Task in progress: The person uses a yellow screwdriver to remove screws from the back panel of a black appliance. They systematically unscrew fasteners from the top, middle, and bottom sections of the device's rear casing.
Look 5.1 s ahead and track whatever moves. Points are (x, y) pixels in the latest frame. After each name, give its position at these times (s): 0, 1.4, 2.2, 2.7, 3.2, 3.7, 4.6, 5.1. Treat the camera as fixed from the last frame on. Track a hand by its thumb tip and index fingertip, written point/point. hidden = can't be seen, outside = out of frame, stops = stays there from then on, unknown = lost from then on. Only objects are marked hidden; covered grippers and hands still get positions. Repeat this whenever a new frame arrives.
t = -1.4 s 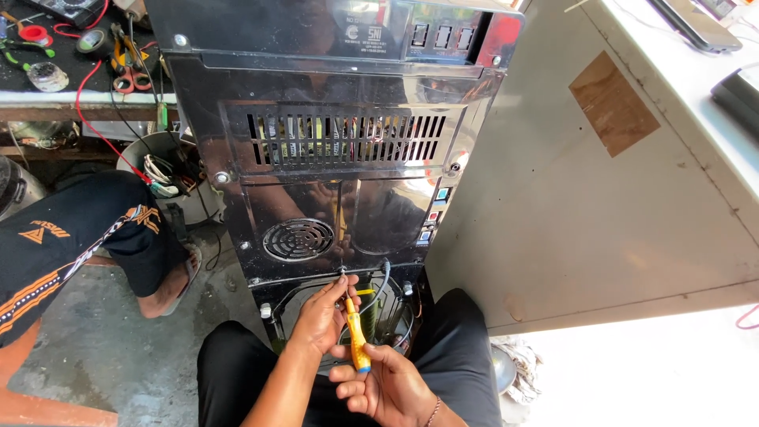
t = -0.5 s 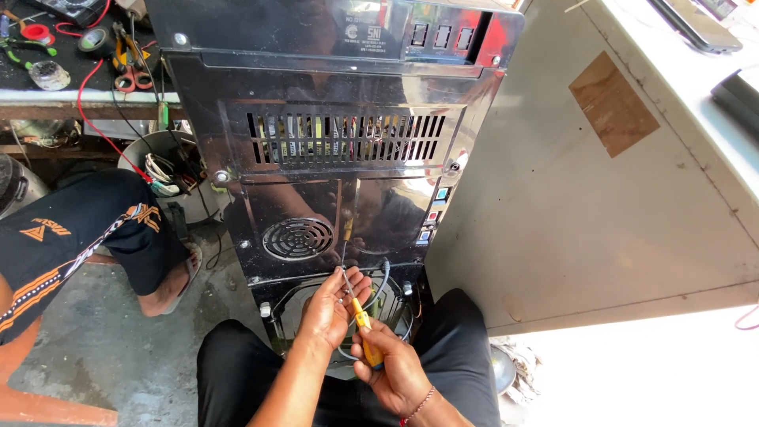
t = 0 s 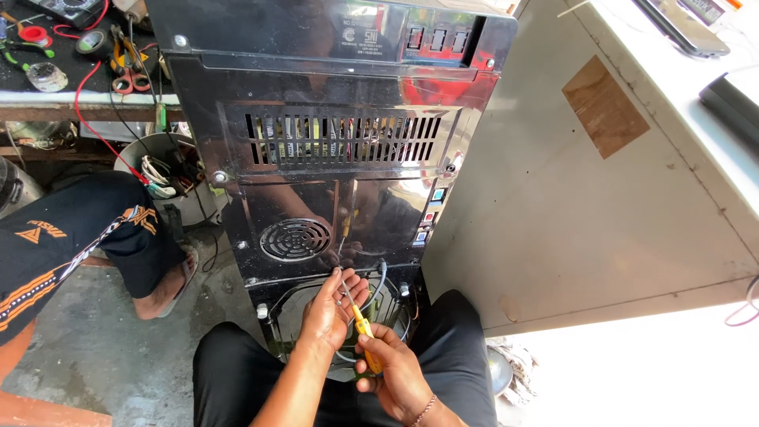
yellow screwdriver with blue end: (362, 325) (352, 328) (259, 347) (250, 342) (247, 341) (248, 342) (241, 350) (253, 349)
left hand: (338, 270)/(352, 273) (308, 310)/(314, 303) (261, 377)/(264, 385) (252, 368)/(251, 376) (249, 369)/(250, 374) (264, 379)/(241, 395) (226, 370)/(258, 388) (246, 366)/(274, 385)
right hand: (360, 336)/(362, 333) (360, 345)/(350, 333) (255, 362)/(258, 339) (242, 352)/(249, 332) (241, 354)/(247, 332) (238, 348)/(247, 331) (235, 336)/(229, 336) (236, 338)/(234, 337)

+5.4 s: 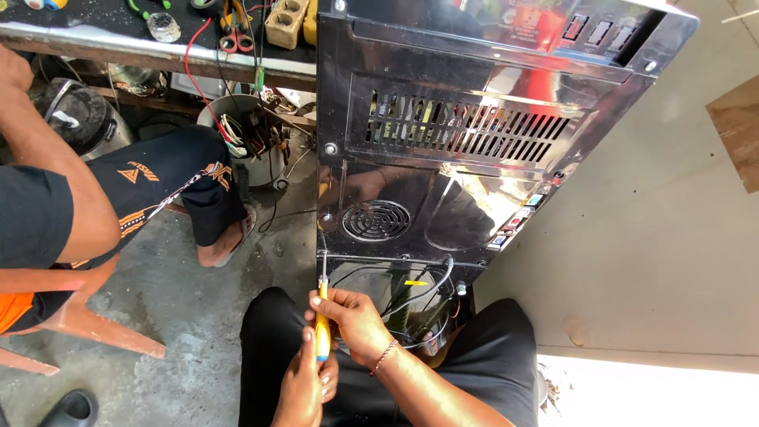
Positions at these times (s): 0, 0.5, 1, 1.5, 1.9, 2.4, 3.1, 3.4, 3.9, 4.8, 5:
left hand: (317, 332)/(338, 346) (293, 326)/(318, 356) (309, 330)/(335, 348) (322, 331)/(336, 353) (308, 331)/(327, 338) (293, 324)/(315, 351) (295, 325)/(328, 335) (305, 330)/(316, 344) (298, 326)/(325, 344) (297, 320)/(327, 338) (299, 318)/(325, 336)
right hand: (312, 299)/(309, 303) (313, 298)/(306, 300) (318, 294)/(312, 298) (314, 299)/(311, 303) (308, 298)/(307, 307) (309, 299)/(302, 301) (311, 299)/(307, 306) (310, 298)/(306, 300) (310, 292)/(307, 302) (315, 279)/(306, 284) (311, 281)/(313, 287)

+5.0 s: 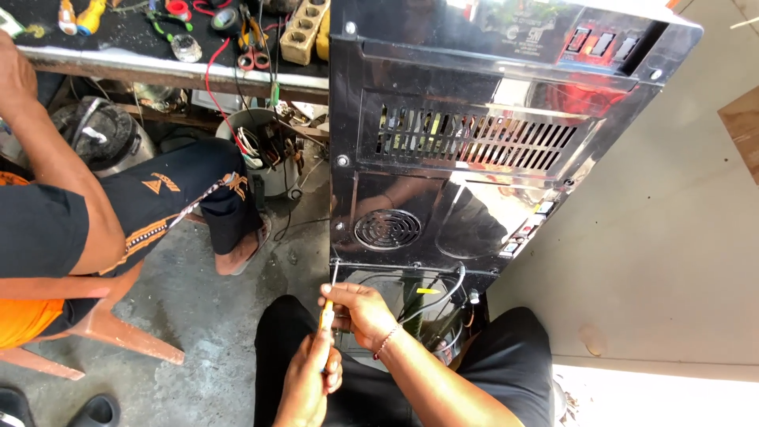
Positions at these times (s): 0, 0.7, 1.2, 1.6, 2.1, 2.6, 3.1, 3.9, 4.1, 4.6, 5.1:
yellow screwdriver with blue end: (326, 320) (320, 325) (320, 331) (297, 340) (310, 322) (335, 306) (332, 294) (335, 293) (339, 292) (316, 282) (321, 294)
left hand: (310, 323)/(336, 341) (307, 317)/(329, 334) (310, 328)/(328, 345) (289, 344)/(313, 347) (298, 316)/(318, 338) (330, 308)/(350, 322) (331, 319)/(348, 322) (354, 315)/(323, 315) (359, 310)/(328, 306) (300, 295)/(331, 316) (338, 317)/(308, 324)
right hand: (322, 287)/(324, 293) (336, 260)/(326, 271) (336, 260)/(329, 269) (339, 277)/(333, 278) (322, 354)/(332, 352) (336, 276)/(326, 275) (329, 265)/(319, 261) (339, 255)/(318, 251) (341, 253)/(320, 249) (327, 259)/(312, 257) (329, 261)/(319, 258)

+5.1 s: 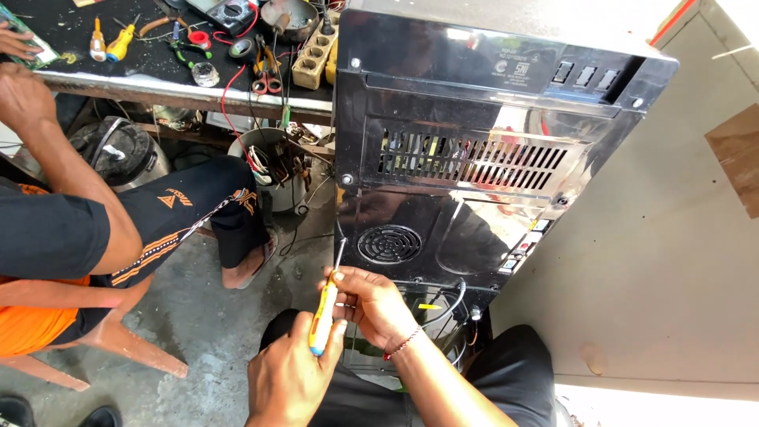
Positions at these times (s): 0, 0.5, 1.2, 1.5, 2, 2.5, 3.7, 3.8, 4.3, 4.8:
yellow screwdriver with blue end: (326, 307) (340, 303) (337, 309) (342, 307) (339, 310) (329, 308) (340, 315) (336, 306) (314, 305) (320, 304)
left hand: (342, 331)/(313, 337) (347, 325)/(345, 355) (323, 315)/(344, 345) (359, 330)/(331, 322) (329, 315)/(352, 330) (313, 311)/(337, 336) (359, 341)/(326, 328) (351, 333)/(322, 323) (294, 310)/(322, 326) (323, 325)/(315, 336)

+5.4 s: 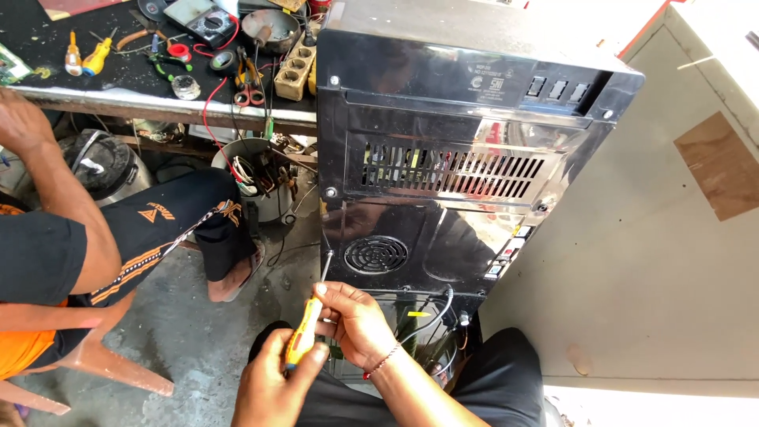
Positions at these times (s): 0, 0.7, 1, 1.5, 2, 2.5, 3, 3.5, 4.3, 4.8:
yellow screwdriver with blue end: (311, 318) (322, 325) (333, 325) (336, 328) (341, 328) (350, 353) (420, 380) (410, 382) (426, 390) (442, 401)
handful of small screws: hidden hidden hidden hidden hidden hidden (356, 334) (393, 372) hidden hidden
left hand: (315, 346)/(310, 347) (311, 337)/(321, 350) (296, 320)/(305, 343) (320, 252)/(330, 266) (331, 252)/(334, 258) (323, 264)/(329, 271) (357, 316)/(368, 321) (387, 334)/(412, 350) (432, 387)/(436, 382) (449, 384)/(460, 370)
right hand: (318, 289)/(316, 290) (320, 284)/(315, 300) (330, 285)/(315, 297) (320, 289)/(329, 302) (321, 296)/(334, 307) (324, 335)/(341, 338) (396, 355)/(396, 363) (401, 359)/(395, 356) (422, 336)/(402, 339) (425, 335)/(406, 339)

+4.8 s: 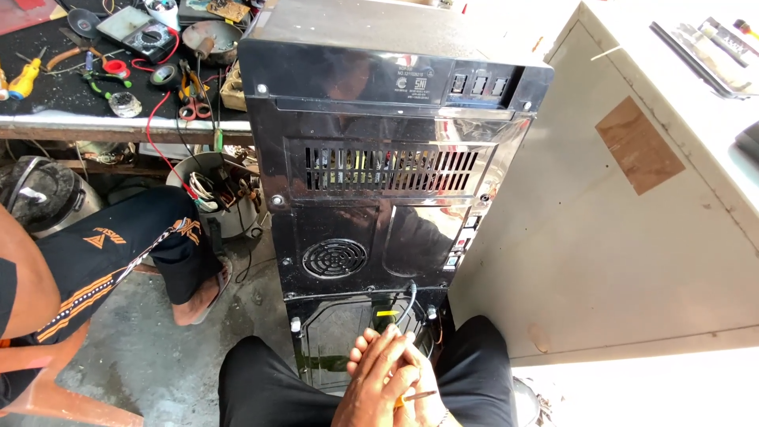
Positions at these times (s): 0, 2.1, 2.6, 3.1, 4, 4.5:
yellow screwdriver with blue end: (406, 400) hidden hidden hidden (587, 205) (580, 178)
right hand: (389, 337)/(370, 343) outside outside/(757, 155) (738, 153)/(747, 135) (595, 230)/(596, 198) (587, 203)/(590, 174)

